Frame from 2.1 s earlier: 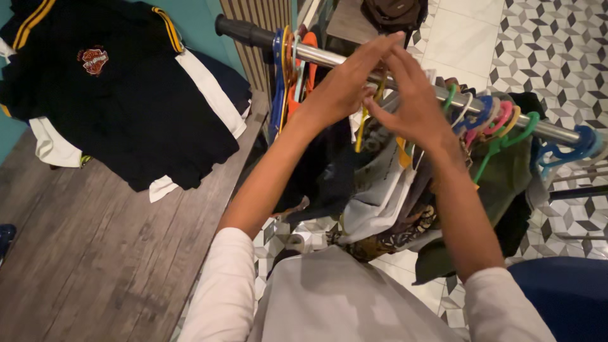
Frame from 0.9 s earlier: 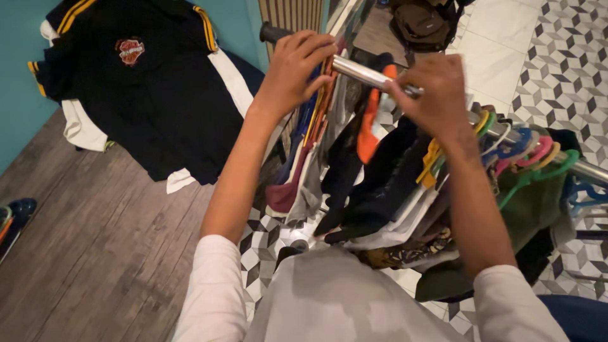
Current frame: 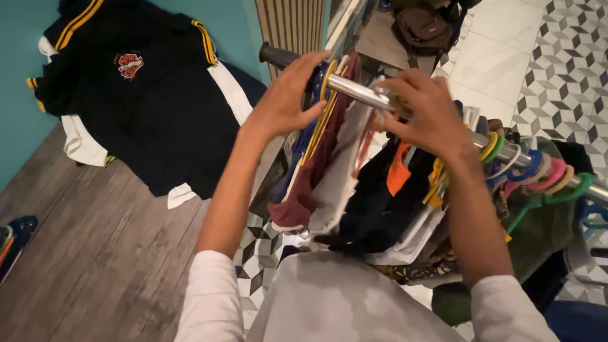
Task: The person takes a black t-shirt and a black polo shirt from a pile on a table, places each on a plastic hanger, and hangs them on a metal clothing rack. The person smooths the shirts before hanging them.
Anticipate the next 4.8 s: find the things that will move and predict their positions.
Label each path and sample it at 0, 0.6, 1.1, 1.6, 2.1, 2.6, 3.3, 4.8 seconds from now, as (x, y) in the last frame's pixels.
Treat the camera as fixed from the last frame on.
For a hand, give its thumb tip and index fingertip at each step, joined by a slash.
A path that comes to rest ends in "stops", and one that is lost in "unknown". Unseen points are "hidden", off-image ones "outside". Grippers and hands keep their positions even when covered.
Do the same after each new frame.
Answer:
bunch of clothes on plastic hangers: (418, 185) (414, 186) (421, 193) (419, 199) (455, 176) (487, 161) (470, 160) (394, 218)
left hand: (327, 106)/(330, 53) (355, 121)/(346, 54) (350, 110)/(343, 55) (341, 110)/(347, 61) (379, 93)/(407, 45) (441, 95)/(491, 51) (492, 104)/(543, 67) (315, 199)/(305, 172)
right hand: (387, 118)/(382, 89) (354, 108)/(358, 67) (424, 137)/(425, 96) (374, 107)/(371, 78) (481, 120)/(506, 75) outside (591, 129)/outside (475, 181)/(511, 149)

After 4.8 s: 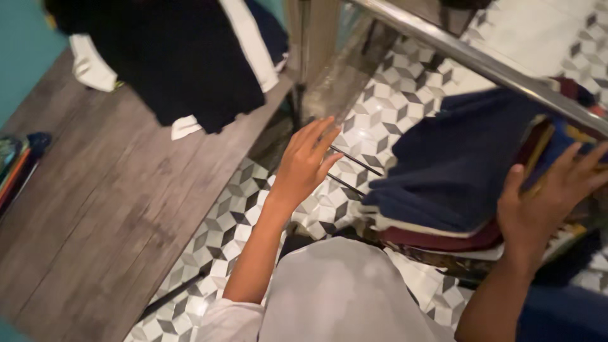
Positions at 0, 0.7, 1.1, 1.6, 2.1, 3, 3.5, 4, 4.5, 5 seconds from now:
black Harley-Davidson t-shirt: (171, 52) (171, 52) (171, 52) (171, 52) (171, 52) (198, 35) (190, 30) (200, 48) (199, 53) (192, 115)
left hand: (342, 158)/(338, 128) (213, 207)/(197, 191) (217, 180)/(204, 167) (224, 150)/(212, 139) (211, 124)/(185, 108) (218, 132)/(203, 127) (227, 138)/(216, 137) (245, 138)/(227, 131) (223, 165)/(214, 152) (219, 220)/(214, 215)
right hand: (519, 173)/(576, 147) (311, 148)/(314, 125) (323, 120)/(325, 98) (277, 98)/(272, 80) (246, 70)/(237, 56) (262, 84)/(271, 64) (248, 100)/(256, 96) (245, 147)/(249, 145) (249, 116)/(252, 112) (217, 113)/(221, 113)

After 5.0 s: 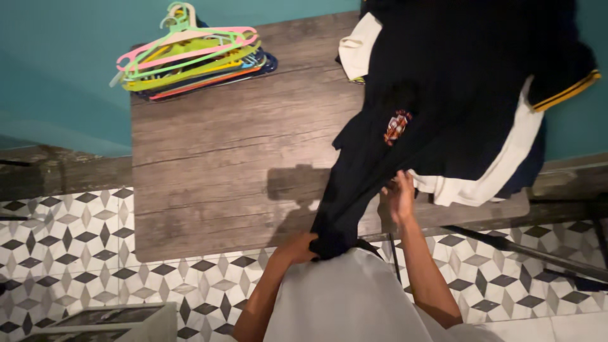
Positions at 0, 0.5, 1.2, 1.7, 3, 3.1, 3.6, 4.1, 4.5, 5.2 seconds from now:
black Harley-Davidson t-shirt: (380, 157) (325, 188) (307, 199) (298, 208) (327, 196) (326, 195) (319, 168) (317, 167) (320, 167) (314, 178)
left hand: (317, 254)/(315, 243) (285, 209)/(283, 202) (285, 195)/(282, 183) (272, 207)/(274, 189) (297, 199)/(273, 193) (294, 201)/(274, 193) (268, 177)/(262, 169) (298, 202)/(292, 212) (293, 210)/(292, 208) (254, 214)/(247, 213)
right hand: (399, 172)/(398, 167) (294, 207)/(302, 200) (290, 194)/(294, 191) (290, 213)/(285, 201) (376, 193)/(381, 180) (372, 195)/(375, 183) (367, 102)/(372, 88) (326, 211)/(332, 204) (320, 211)/(329, 205) (333, 214)/(344, 207)

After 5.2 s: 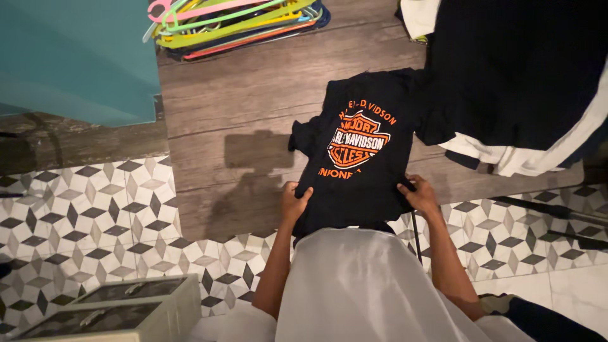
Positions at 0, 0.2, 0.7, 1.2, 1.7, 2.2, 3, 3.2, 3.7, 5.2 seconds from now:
black Harley-Davidson t-shirt: (359, 147) (358, 144) (356, 146) (355, 144) (356, 145) (364, 149) (390, 143) (392, 143) (394, 144) (390, 141)
left hand: (311, 189)/(300, 188) (307, 186)/(298, 186) (309, 187)/(299, 185) (315, 189)/(304, 185) (309, 185)/(302, 185) (312, 187)/(303, 191) (365, 192)/(352, 193) (364, 191)/(352, 194) (360, 188)/(348, 190) (342, 187)/(336, 190)
right hand: (398, 186)/(407, 179) (396, 187)/(404, 180) (392, 184)/(400, 177) (389, 184)/(398, 178) (395, 185)/(403, 178) (427, 178)/(431, 175) (463, 161)/(468, 162) (465, 159)/(473, 160) (464, 159)/(470, 160) (463, 154)/(465, 154)

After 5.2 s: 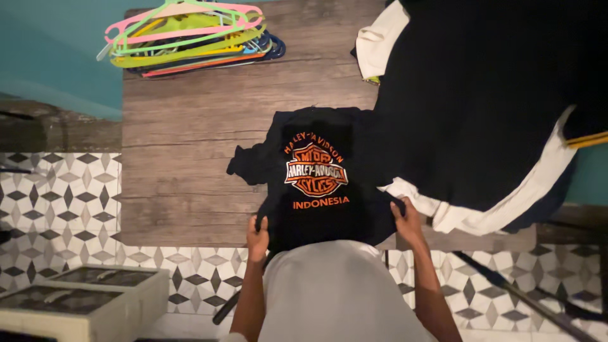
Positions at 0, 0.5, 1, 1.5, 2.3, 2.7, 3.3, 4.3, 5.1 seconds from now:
black Harley-Davidson t-shirt: (320, 177) (309, 182) (303, 187) (294, 182) (295, 172) (302, 177) (306, 175) stops
left hand: (265, 215)/(262, 216) (248, 246)/(243, 251) (244, 179)/(228, 161) (212, 133)/(199, 128) (230, 231)/(226, 228) (227, 244)/(222, 236) (219, 243)/(221, 240) (268, 109)/(259, 96) (242, 92)/(240, 88)
right hand: (391, 202)/(396, 202) (392, 234)/(398, 227) (375, 161)/(391, 149) (405, 134)/(410, 130) (366, 223)/(379, 221) (386, 244)/(398, 235) (410, 243)/(404, 247) (363, 102)/(367, 86) (362, 91)/(370, 71)

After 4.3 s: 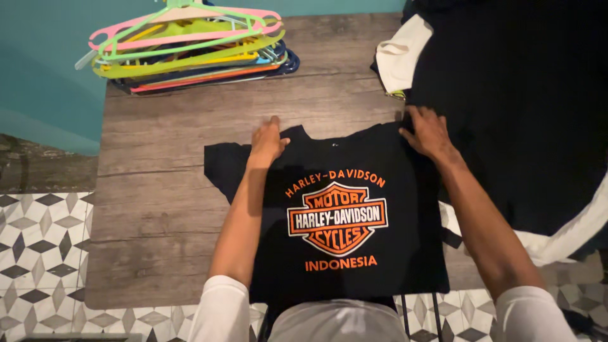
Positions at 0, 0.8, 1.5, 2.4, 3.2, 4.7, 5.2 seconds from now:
black Harley-Davidson t-shirt: (339, 214) (337, 209) (336, 202) (332, 208) (333, 223) (325, 214) (328, 213)
left hand: (289, 139)/(279, 125) (263, 118)/(259, 115) (181, 159)/(175, 154) (240, 284)/(238, 282) (227, 214)/(220, 206) (199, 217)/(191, 216) (201, 222)/(189, 218)
right hand: (402, 130)/(406, 112) (400, 118)/(409, 97) (480, 131)/(483, 119) (425, 275)/(431, 276) (457, 205)/(461, 203) (478, 189)/(494, 184) (436, 167)/(448, 149)

